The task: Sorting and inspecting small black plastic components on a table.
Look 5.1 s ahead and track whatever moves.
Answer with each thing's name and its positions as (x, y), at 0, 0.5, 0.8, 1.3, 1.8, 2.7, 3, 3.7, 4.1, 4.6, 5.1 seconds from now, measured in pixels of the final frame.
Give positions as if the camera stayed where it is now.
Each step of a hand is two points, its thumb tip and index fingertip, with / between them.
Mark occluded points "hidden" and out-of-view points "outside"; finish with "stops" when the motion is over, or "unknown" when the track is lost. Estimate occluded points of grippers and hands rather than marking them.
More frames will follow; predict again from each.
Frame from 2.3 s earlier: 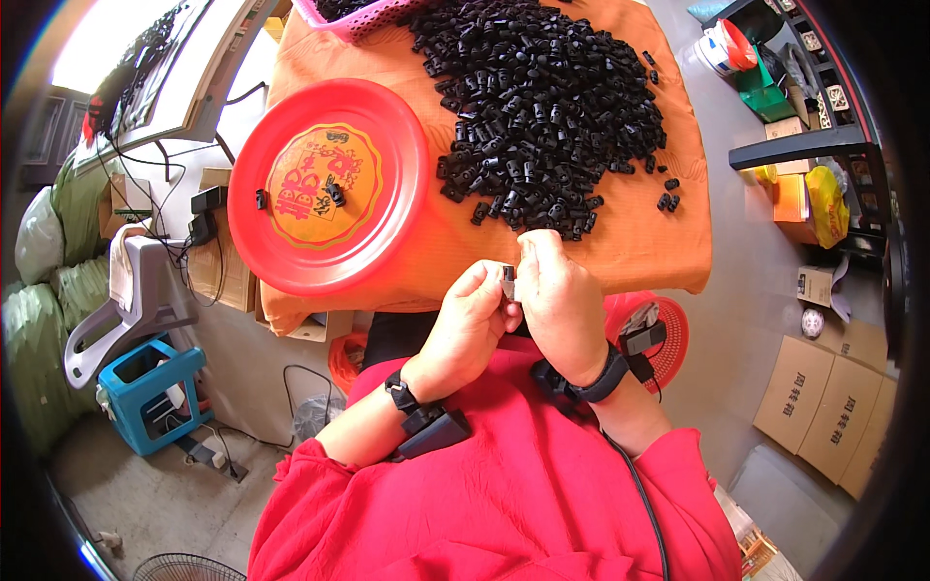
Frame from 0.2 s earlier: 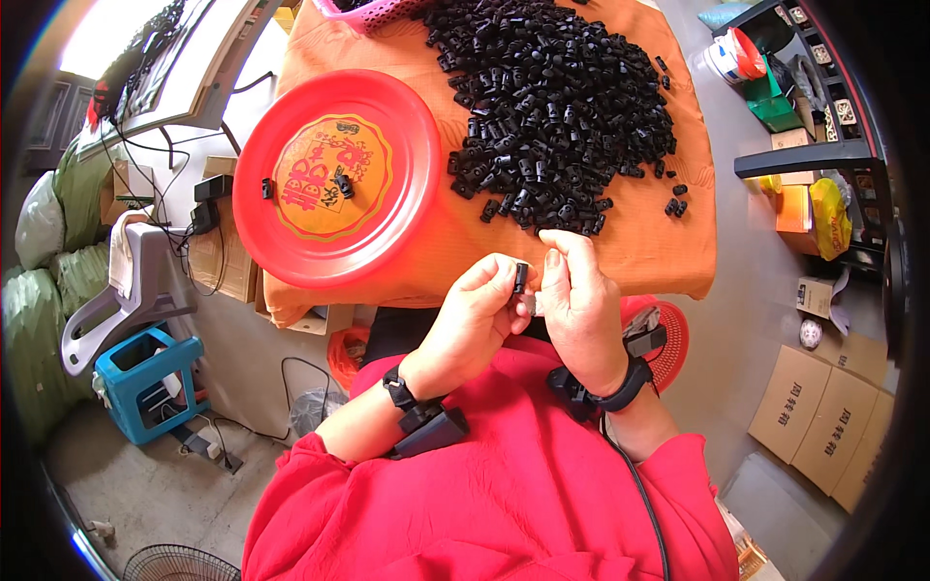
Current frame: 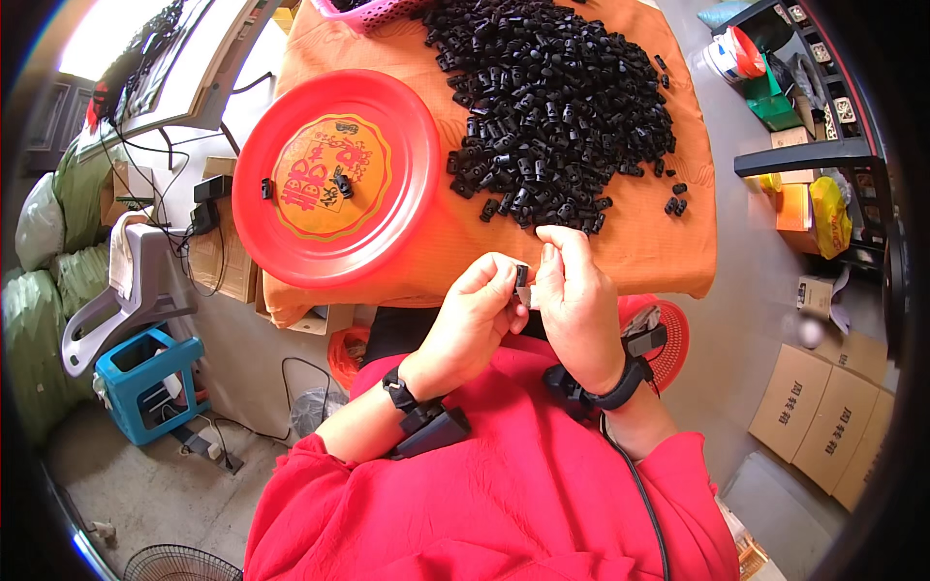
small metal trimming blade: (526, 296) (521, 295) (520, 296) (513, 297) (507, 298) (542, 318) (527, 341) (535, 334) (551, 302) (568, 261) (549, 303)
small black plastic component: (522, 276) (521, 278) (519, 280) (514, 282) (506, 283) (507, 292) (506, 292) (509, 286) (508, 270) (536, 238) (532, 246)
left hand: (508, 264)/(523, 275) (506, 266)/(520, 277) (508, 271)/(519, 285) (504, 274)/(512, 291) (496, 275)/(500, 293) (500, 277)/(512, 292) (495, 275)/(503, 291) (500, 271)/(512, 285) (506, 249)/(512, 266) (523, 216)/(538, 232) (521, 225)/(528, 246)
right hand: (547, 254)/(547, 235) (542, 254)/(541, 237) (543, 252)/(536, 240) (537, 255)/(536, 239) (527, 275)/(531, 240) (552, 264)/(546, 251) (523, 298)/(521, 276) (541, 285)/(536, 264) (533, 285)/(530, 262) (591, 215)/(594, 203) (543, 248)/(547, 237)

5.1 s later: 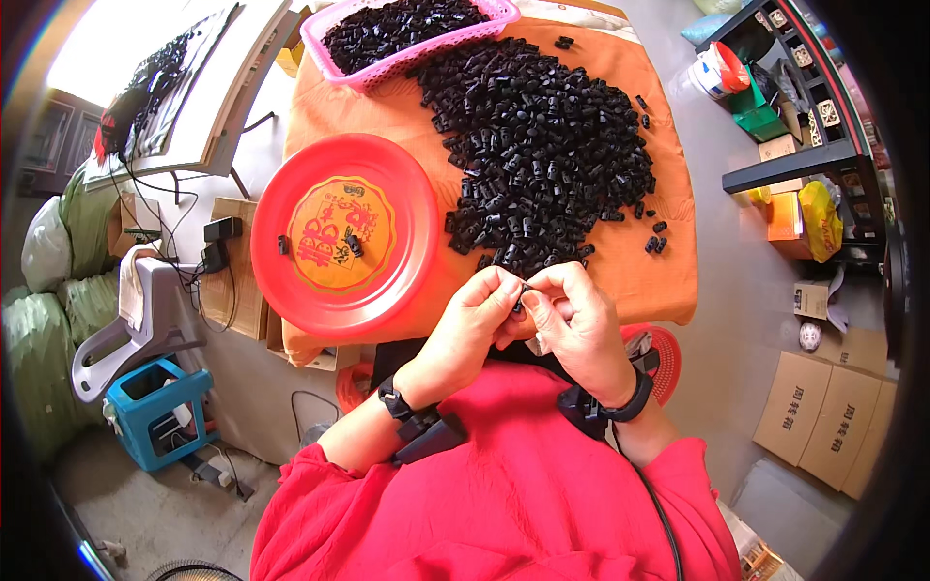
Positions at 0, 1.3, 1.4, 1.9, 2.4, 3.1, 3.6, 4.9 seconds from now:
small metal trimming blade: (536, 346) (531, 359) (531, 359) (533, 362) (531, 352) (532, 373) (531, 366) (515, 327)
small black plastic component: (520, 298) (520, 299) (520, 300) (516, 305) (521, 318) stops
left hand: (511, 280)/(517, 297) (499, 279)/(517, 292) (498, 278)/(511, 295) (500, 279)/(506, 296) (511, 292)/(514, 310) (505, 302)/(524, 311) (504, 297)/(521, 308) (507, 300)/(510, 316)
right hand: (530, 299)/(533, 289) (520, 321)/(535, 308) (519, 322)/(534, 309) (524, 322)/(535, 312) (535, 309)/(540, 308) (516, 340)/(517, 298) (526, 327)/(524, 287) (531, 292)/(535, 263)

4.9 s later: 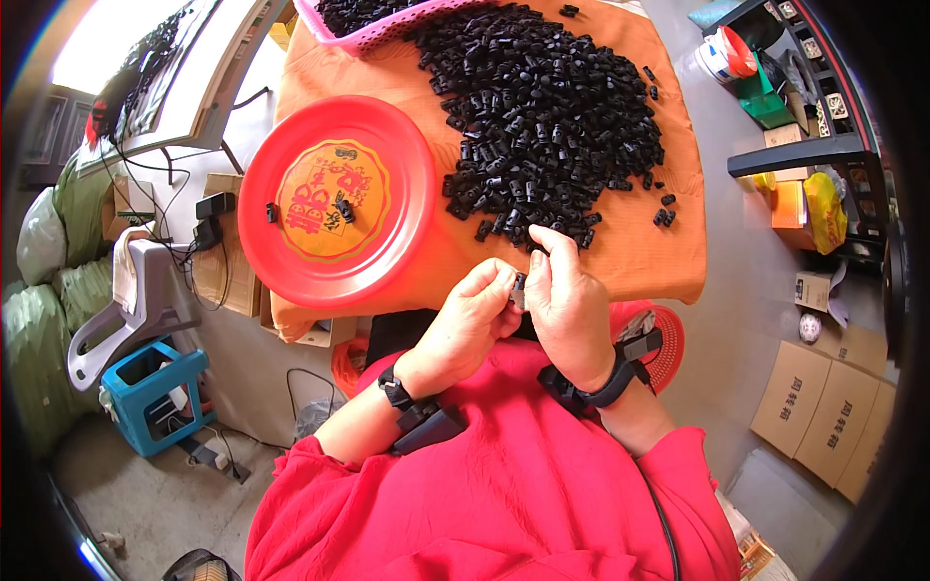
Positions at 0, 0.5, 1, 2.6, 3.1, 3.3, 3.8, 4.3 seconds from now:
small metal trimming blade: (517, 298) (517, 298) (516, 300) (536, 318) (524, 335) (519, 330) (536, 338) (526, 342)
right hand: (535, 260)/(539, 230) (534, 262)/(539, 233) (534, 265)/(539, 237) (549, 269)/(544, 252) (529, 290)/(535, 281) (525, 291)/(532, 284) (532, 294)/(530, 272) (520, 304)/(532, 283)

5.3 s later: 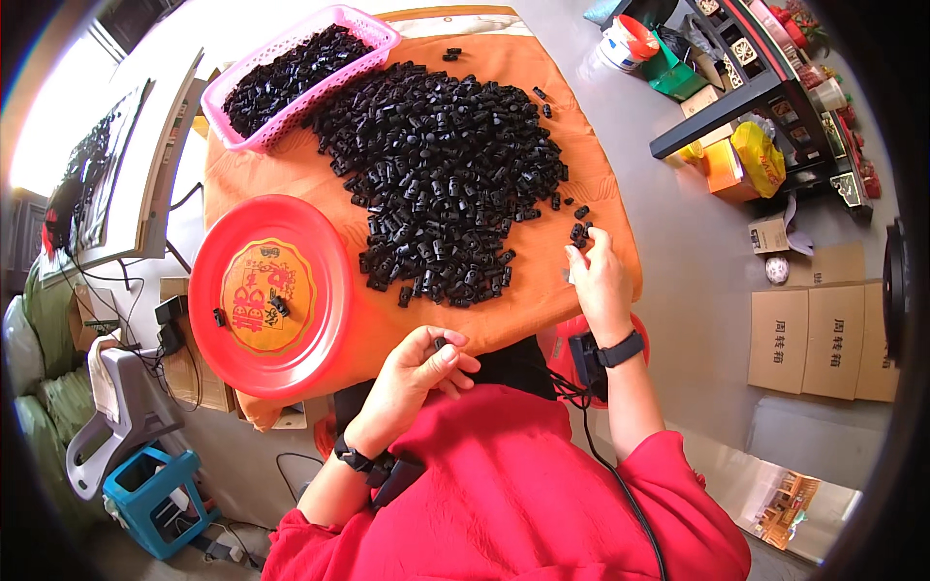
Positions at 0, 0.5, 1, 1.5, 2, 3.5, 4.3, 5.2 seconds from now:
small metal trimming blade: (568, 275) (521, 307) (515, 316) (482, 370) (476, 372) (485, 359) (484, 367) (490, 371)
small black plastic component: (442, 344) (415, 332) (401, 325) (443, 335) (455, 337) hidden hidden hidden
small black plastic component: (405, 296) (405, 296) (405, 296) (405, 296) (405, 296) hidden (454, 336) (454, 339)
left hand: (447, 342)/(457, 332) (376, 312)/(447, 325) (387, 310)/(420, 304) (423, 318)/(449, 307) (441, 330)/(455, 314) (416, 303)/(402, 292) (444, 335)/(455, 340) (443, 338)/(456, 341)
right hand: (571, 253)/(586, 242) (526, 275)/(527, 268) (517, 279)/(515, 276) (478, 330)/(473, 303) (464, 337)/(461, 326) (478, 320)/(473, 313) (470, 327)/(461, 319) (472, 329)/(464, 322)

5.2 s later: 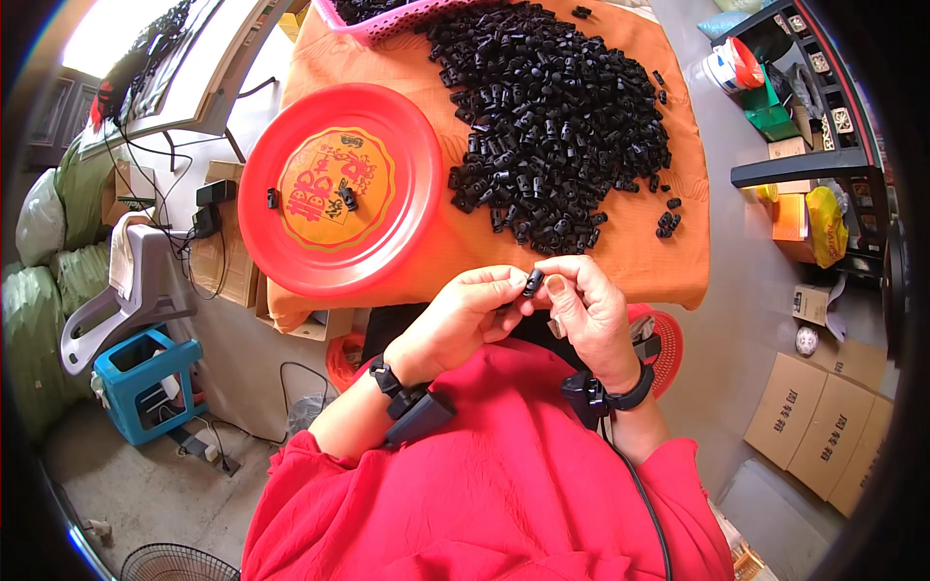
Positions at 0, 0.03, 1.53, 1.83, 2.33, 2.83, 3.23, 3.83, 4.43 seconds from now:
small metal trimming blade: (555, 328) (555, 329) (546, 336) (548, 335) (542, 337) (542, 311) (534, 307) (554, 295) (564, 298)
small black plastic component: (533, 283) (533, 284) (534, 291) (534, 297) (534, 289) (532, 294) (534, 291) (530, 299) (482, 238)
left hand: (517, 280)/(527, 288) (516, 280)/(528, 288) (524, 279)/(536, 294) (522, 279)/(536, 294) (524, 282)/(533, 293) (522, 279)/(534, 292) (521, 282)/(532, 293) (523, 284)/(533, 299) (508, 245)/(505, 248)
right hand: (551, 279)/(543, 270) (551, 280)/(543, 271) (540, 291)/(536, 282) (545, 285)/(535, 286) (541, 288)/(532, 283) (551, 271)/(549, 254) (548, 271)/(549, 252) (572, 255)/(574, 241) (582, 260)/(580, 250)

